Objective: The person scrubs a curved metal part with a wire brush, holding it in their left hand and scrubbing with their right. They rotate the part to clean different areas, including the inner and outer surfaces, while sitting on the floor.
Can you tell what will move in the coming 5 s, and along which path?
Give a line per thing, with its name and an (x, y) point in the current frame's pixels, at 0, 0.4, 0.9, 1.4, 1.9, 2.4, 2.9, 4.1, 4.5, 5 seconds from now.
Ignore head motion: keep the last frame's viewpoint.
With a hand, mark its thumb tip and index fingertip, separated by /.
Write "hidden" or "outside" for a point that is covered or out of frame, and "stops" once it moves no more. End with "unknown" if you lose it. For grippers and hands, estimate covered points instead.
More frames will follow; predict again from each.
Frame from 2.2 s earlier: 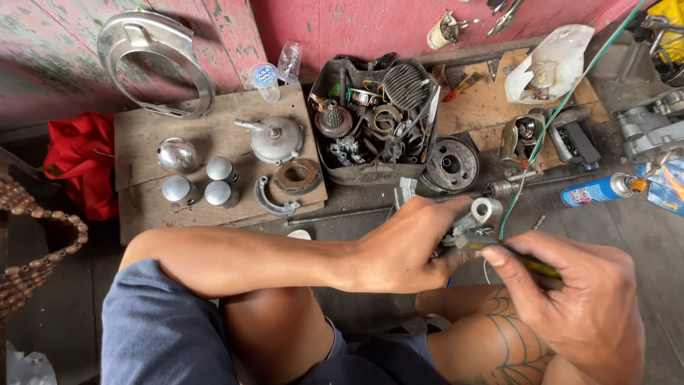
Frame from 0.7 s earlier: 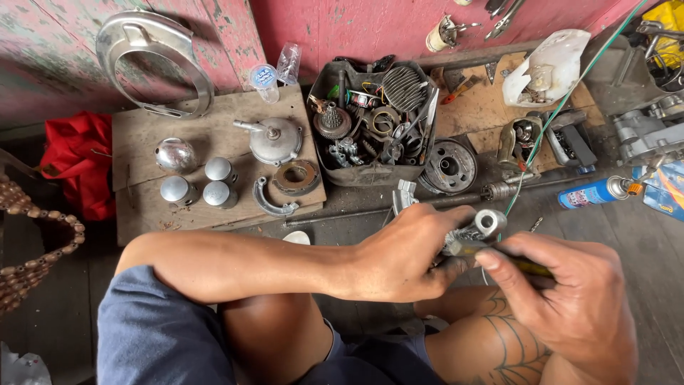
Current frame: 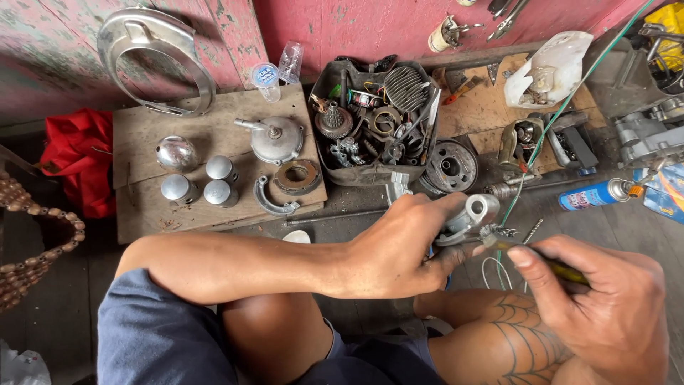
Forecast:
yellow-handled wire brush: (539, 260) (525, 267) (522, 265) (524, 265) (522, 265) (521, 265) (519, 262) (518, 267) stops
left hand: (467, 254)/(461, 235) (464, 258)/(466, 241) (461, 255)/(463, 243) (463, 256)/(469, 246) (467, 259)/(473, 246) (469, 258)/(476, 240) (461, 258)/(469, 247) (458, 258)/(474, 244) (458, 256)/(465, 244) (460, 259)/(474, 244)
right hand: (515, 253)/(531, 259) (499, 261)/(516, 276) (494, 260)/(510, 270) (496, 259)/(512, 270) (495, 259)/(513, 273) (496, 258)/(513, 277) (494, 257)/(512, 276) (493, 262)/(513, 278) (494, 262)/(515, 283) (500, 266)/(515, 280)

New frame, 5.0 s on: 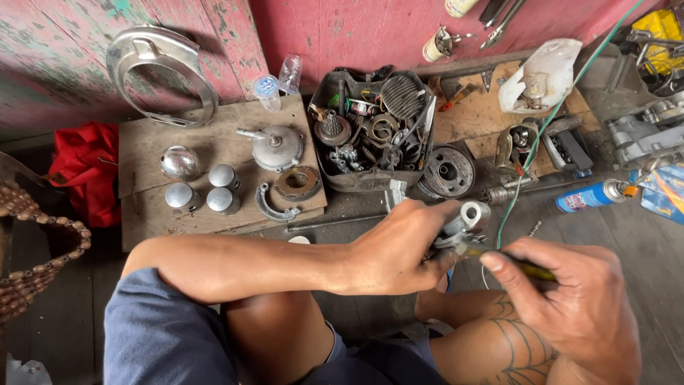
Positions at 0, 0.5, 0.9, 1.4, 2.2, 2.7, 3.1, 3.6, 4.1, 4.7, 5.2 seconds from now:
curved metal brake shoe: (450, 229) (455, 228) (451, 231) (448, 230) (450, 240) (448, 242) (450, 189) (411, 182) (405, 179) (379, 163) (405, 187)
yellow-handled wire brush: (513, 263) (513, 265) (525, 263) (540, 259) (529, 265) (521, 271) (592, 198) (480, 251) (476, 246) (531, 176) (508, 193)
left hand: (452, 254)/(465, 239) (458, 255)/(467, 243) (464, 255)/(480, 229) (472, 256)/(468, 245) (471, 266)/(464, 255) (447, 266)/(462, 261) (460, 197)/(481, 217) (419, 122)/(439, 149) (403, 129)/(419, 164) (348, 97)/(373, 147) (366, 127)/(406, 170)
right hand: (491, 260)/(506, 274) (489, 259)/(507, 275) (497, 261)/(518, 281) (511, 250)/(531, 265) (500, 262)/(516, 276) (493, 266)/(510, 280) (603, 198)/(569, 222) (454, 246)/(473, 257) (452, 238)/(475, 256) (537, 174)/(523, 203) (473, 211)/(473, 170)

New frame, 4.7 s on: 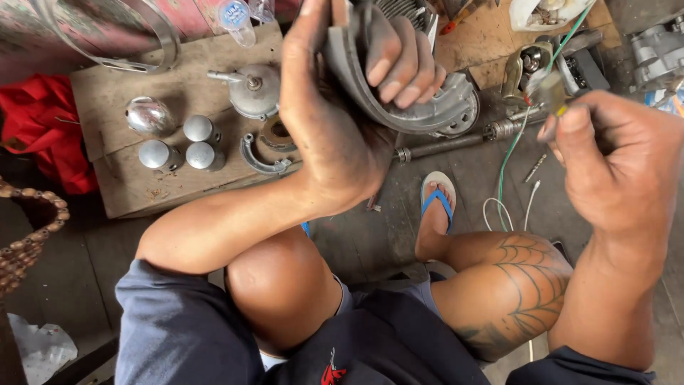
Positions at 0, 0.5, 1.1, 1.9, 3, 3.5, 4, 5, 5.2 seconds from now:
curved metal brake shoe: (374, 107) (407, 136) (498, 216) (423, 77) (391, 55) (417, 75) (407, 79) (409, 100) (418, 111)
yellow-handled wire brush: (560, 109) (534, 133) (621, 158) (582, 77) (463, 131) (453, 142) (440, 141) (465, 124) (457, 147)
left hand: (323, 4)/(364, 84) (352, 53)/(413, 117) (467, 208)/(463, 212) (390, 74)/(408, 57) (353, 79)/(375, 50) (381, 95)/(393, 71) (342, 73)/(392, 82) (359, 81)/(399, 93) (367, 91)/(391, 101)
right hand: (570, 105)/(545, 143) (490, 158)/(489, 105) (597, 162)/(578, 162) (537, 28)/(540, 45) (438, 121)/(453, 126) (438, 131)/(448, 145) (421, 132)/(435, 138) (451, 111)/(463, 120) (437, 144)/(457, 144)

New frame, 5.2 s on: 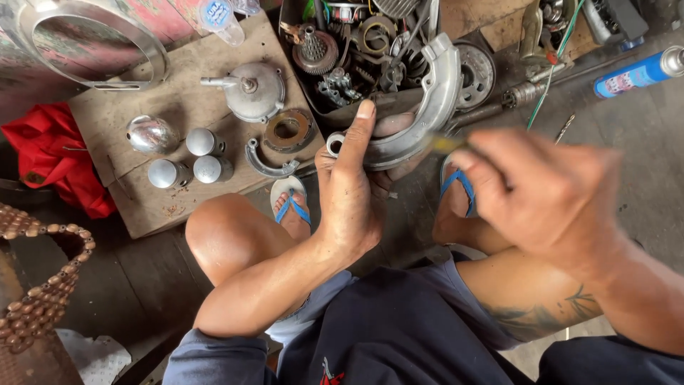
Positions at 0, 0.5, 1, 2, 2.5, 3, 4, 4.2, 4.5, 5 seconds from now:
curved metal brake shoe: (430, 123) (430, 133) (423, 136) (413, 129) (406, 115) (403, 102) (382, 102) stops
yellow-handled wire brush: (479, 156) (492, 146) (499, 140) (457, 161) (440, 167) (451, 160) (435, 137) (435, 143) (404, 176) (414, 170)
left hand: (368, 108)/(397, 113) (365, 115)/(399, 138) (359, 119)/(391, 140) (351, 122)/(384, 129) (343, 117)/(385, 115) (355, 117)/(383, 87) (329, 110)/(366, 80) (329, 112)/(369, 84) (328, 111)/(370, 88) (330, 113)/(368, 94)
right hand: (455, 156)/(478, 151) (479, 145)/(493, 145) (480, 133)/(499, 136) (445, 164)/(462, 154) (424, 172)/(439, 156) (436, 153)/(454, 151) (428, 131)/(443, 140) (425, 138)/(442, 143) (391, 178)/(412, 176) (400, 168)/(419, 168)

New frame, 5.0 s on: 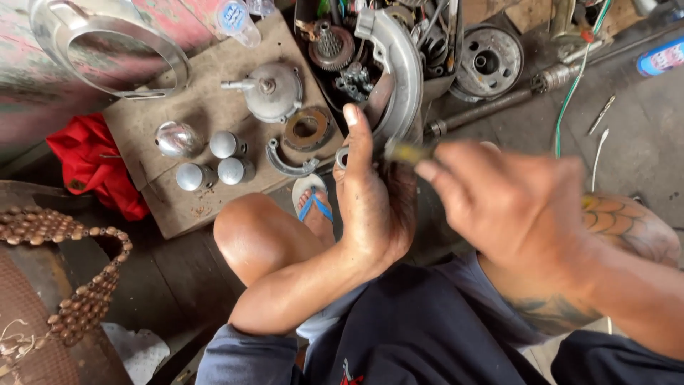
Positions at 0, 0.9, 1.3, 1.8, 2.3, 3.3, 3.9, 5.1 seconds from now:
curved metal brake shoe: (403, 98) (409, 91) (421, 119) (437, 129) (448, 134) (447, 131) (439, 125) (460, 135)
yellow-handled wire brush: (438, 165) (444, 156) (459, 161) (482, 162) (517, 131) (479, 179) (494, 158) (479, 186)
left hand: (348, 110)/(387, 88) (354, 104)/(392, 74) (342, 104)/(370, 147) (370, 107)/(378, 143) (385, 102)/(398, 154) (382, 101)/(379, 132) (375, 111)/(379, 138) (389, 109)/(393, 147)
right hand: (423, 163)/(444, 162) (436, 155)/(460, 161) (438, 170)/(463, 159) (466, 170)/(490, 158) (504, 134)/(524, 132) (459, 180)/(489, 177) (480, 165)/(500, 151) (466, 192)/(490, 184)

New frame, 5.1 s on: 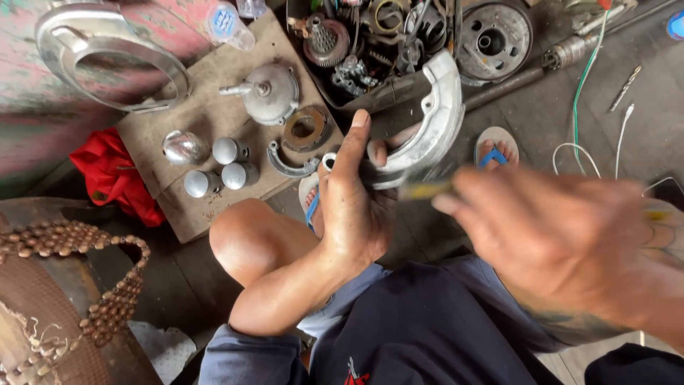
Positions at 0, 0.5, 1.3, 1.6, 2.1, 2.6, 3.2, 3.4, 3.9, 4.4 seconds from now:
curved metal brake shoe: (434, 139) (442, 138) (431, 130) (435, 120) (435, 130) (443, 132) (436, 143) (438, 157) (432, 155) (480, 89)
yellow-handled wire brush: (455, 191) (457, 195) (473, 176) (465, 179) (518, 117) (532, 113) (524, 117) (524, 140) (626, 103) (592, 21)
left hand: (360, 117)/(365, 156) (371, 120)/(373, 154) (358, 120)/(355, 139) (356, 112)/(370, 145) (365, 114)/(372, 140) (374, 114)/(374, 126) (376, 119)/(377, 137) (385, 122)/(391, 158) (380, 110)/(400, 140) (423, 115)/(435, 96)
right hand: (442, 198)/(466, 189) (440, 204)/(469, 197) (456, 191)/(478, 166) (453, 195)/(472, 168) (510, 109)/(525, 119) (522, 103)/(540, 121) (509, 120)/(532, 130) (515, 138)/(535, 150) (540, 138)/(570, 119) (491, 105)/(532, 9)

